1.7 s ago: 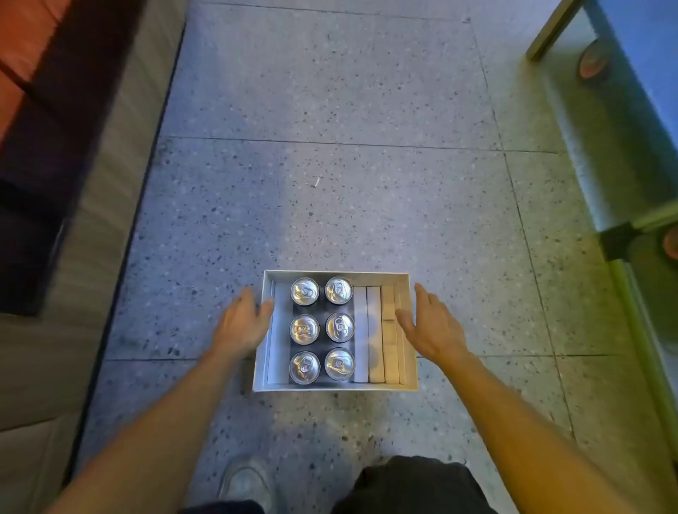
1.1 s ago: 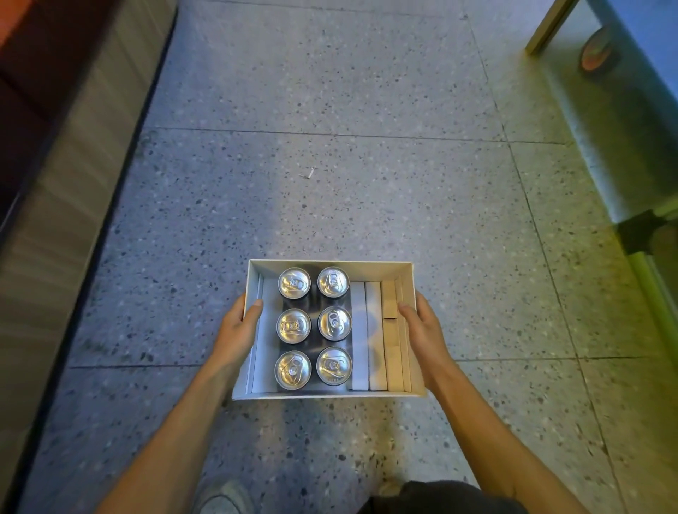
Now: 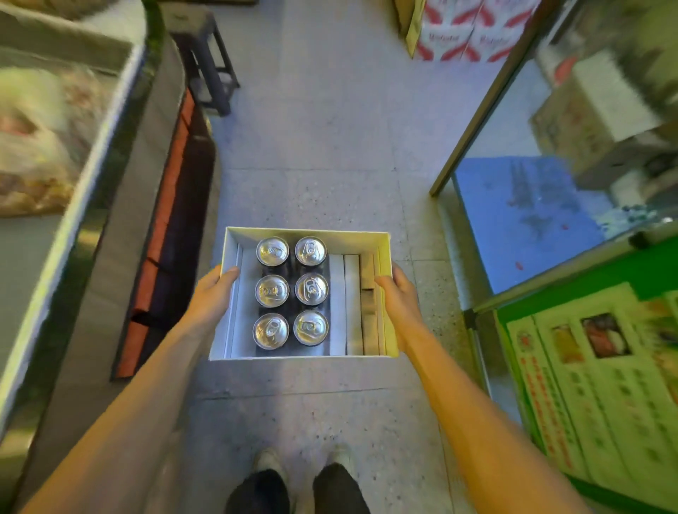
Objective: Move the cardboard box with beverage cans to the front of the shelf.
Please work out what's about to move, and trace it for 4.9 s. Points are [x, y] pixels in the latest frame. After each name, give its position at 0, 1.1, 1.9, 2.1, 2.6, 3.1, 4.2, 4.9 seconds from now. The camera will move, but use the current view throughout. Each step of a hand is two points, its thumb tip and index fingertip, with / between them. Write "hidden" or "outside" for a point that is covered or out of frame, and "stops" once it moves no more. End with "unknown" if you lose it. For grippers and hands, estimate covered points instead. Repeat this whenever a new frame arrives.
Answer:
open cardboard box: [305, 294] [296, 21] outside outside outside outside outside outside
left hand: [236, 272]/[248, 270] outside/[247, 3] outside outside outside outside outside outside
right hand: [379, 284]/[371, 263] [360, 5]/[359, 2] outside outside outside outside outside outside

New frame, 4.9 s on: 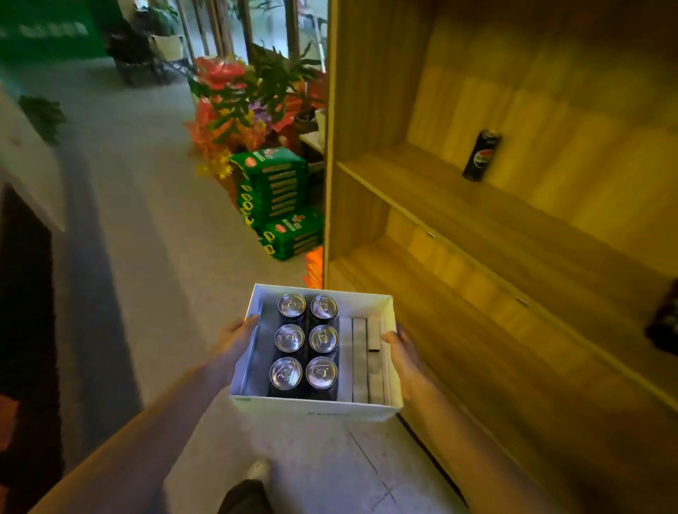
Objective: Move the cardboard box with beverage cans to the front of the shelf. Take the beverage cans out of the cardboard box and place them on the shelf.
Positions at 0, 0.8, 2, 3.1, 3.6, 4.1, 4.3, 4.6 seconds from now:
open cardboard box: [318, 351] [385, 360] [368, 428] stops
black Pepsi can: [285, 377] [285, 377] [285, 377] [285, 377] [285, 377] [338, 421] stops
black Pepsi can: [321, 377] [321, 377] [321, 377] [321, 377] [321, 377] [347, 433] stops
left hand: [259, 318]/[262, 325] [350, 277]/[352, 283] [348, 389]/[348, 389] [348, 392]/[351, 391] [340, 410]/[345, 400] [337, 429]/[340, 418] stops
right hand: [383, 334]/[384, 319] [425, 379]/[433, 374] [384, 448]/[384, 442] [383, 445]/[385, 438] [358, 432]/[376, 435] [339, 432]/[351, 434] stops

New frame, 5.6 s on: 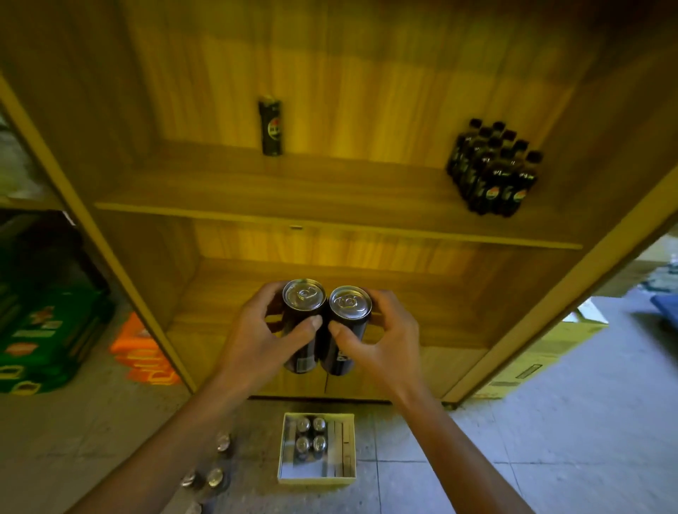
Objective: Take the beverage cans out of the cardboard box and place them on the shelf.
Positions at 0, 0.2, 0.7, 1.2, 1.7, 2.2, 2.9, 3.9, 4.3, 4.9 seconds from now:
black Pepsi can: [302, 324] [298, 254] [287, 176] [269, 149] [256, 155] [255, 158] [264, 139] [266, 131] stops
black Pepsi can: [345, 330] [351, 268] [330, 187] [302, 167] [285, 165] [282, 162] [288, 142] [292, 124] stops
left hand: [318, 322]/[307, 287] [319, 243]/[305, 207] [301, 155]/[291, 133] [280, 136]/[271, 116] [262, 146]/[257, 130] [255, 164]/[251, 139] [267, 145]/[259, 127] [271, 134]/[260, 120] [272, 135]/[259, 120] [275, 157]/[268, 136]
right hand: [334, 322]/[353, 292] [339, 252]/[361, 220] [319, 164]/[335, 148] [290, 153]/[306, 138] [273, 156]/[288, 142] [276, 167]/[287, 148] [280, 148]/[292, 135] [285, 128]/[298, 119] [283, 128]/[298, 118] [289, 152]/[300, 133]

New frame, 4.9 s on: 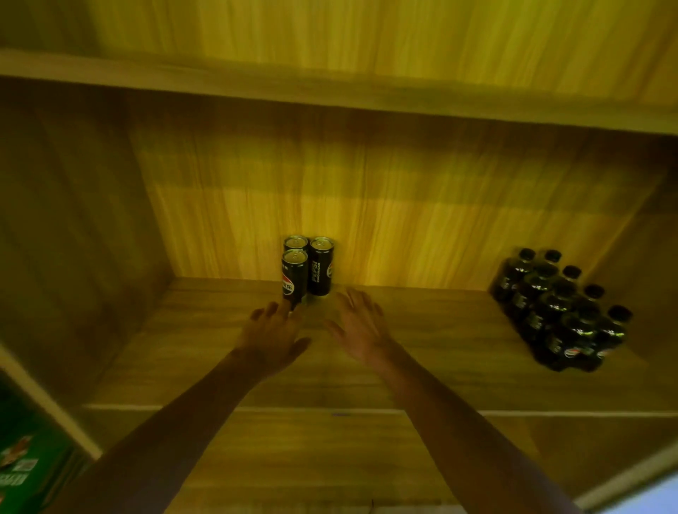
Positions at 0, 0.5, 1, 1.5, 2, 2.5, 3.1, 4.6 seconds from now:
black Pepsi can: outside outside outside outside outside outside outside [294, 359]
black Pepsi can: outside outside outside outside outside outside outside [329, 360]
left hand: [312, 336]/[302, 303] [323, 408]/[312, 364] outside/[323, 493] outside outside outside outside [303, 363]/[294, 327]
right hand: [327, 320]/[337, 291] [351, 389]/[357, 347] outside/[377, 472] outside outside outside outside [318, 361]/[328, 323]

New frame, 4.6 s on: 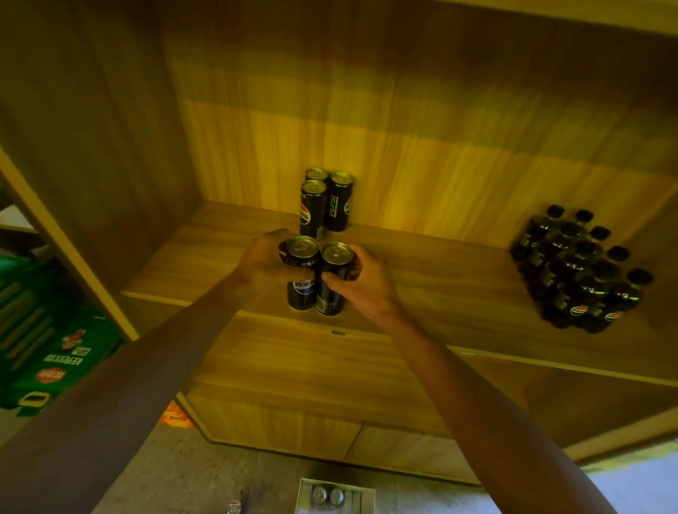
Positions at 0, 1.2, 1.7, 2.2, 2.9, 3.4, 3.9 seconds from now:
black Pepsi can: [302, 273] [310, 230] [311, 226] stops
black Pepsi can: [334, 279] [336, 223] [337, 215] stops
left hand: [309, 277]/[305, 246] [320, 232]/[308, 211] [320, 227]/[308, 207] [319, 229]/[301, 207] [319, 295]/[314, 259] [349, 401]/[336, 356] [331, 496]/[322, 467]
right hand: [322, 278]/[337, 247] [325, 221]/[336, 201] [326, 214]/[338, 194] [324, 215]/[341, 196] [352, 282]/[369, 252] [373, 390]/[386, 346] [339, 499]/[351, 464]

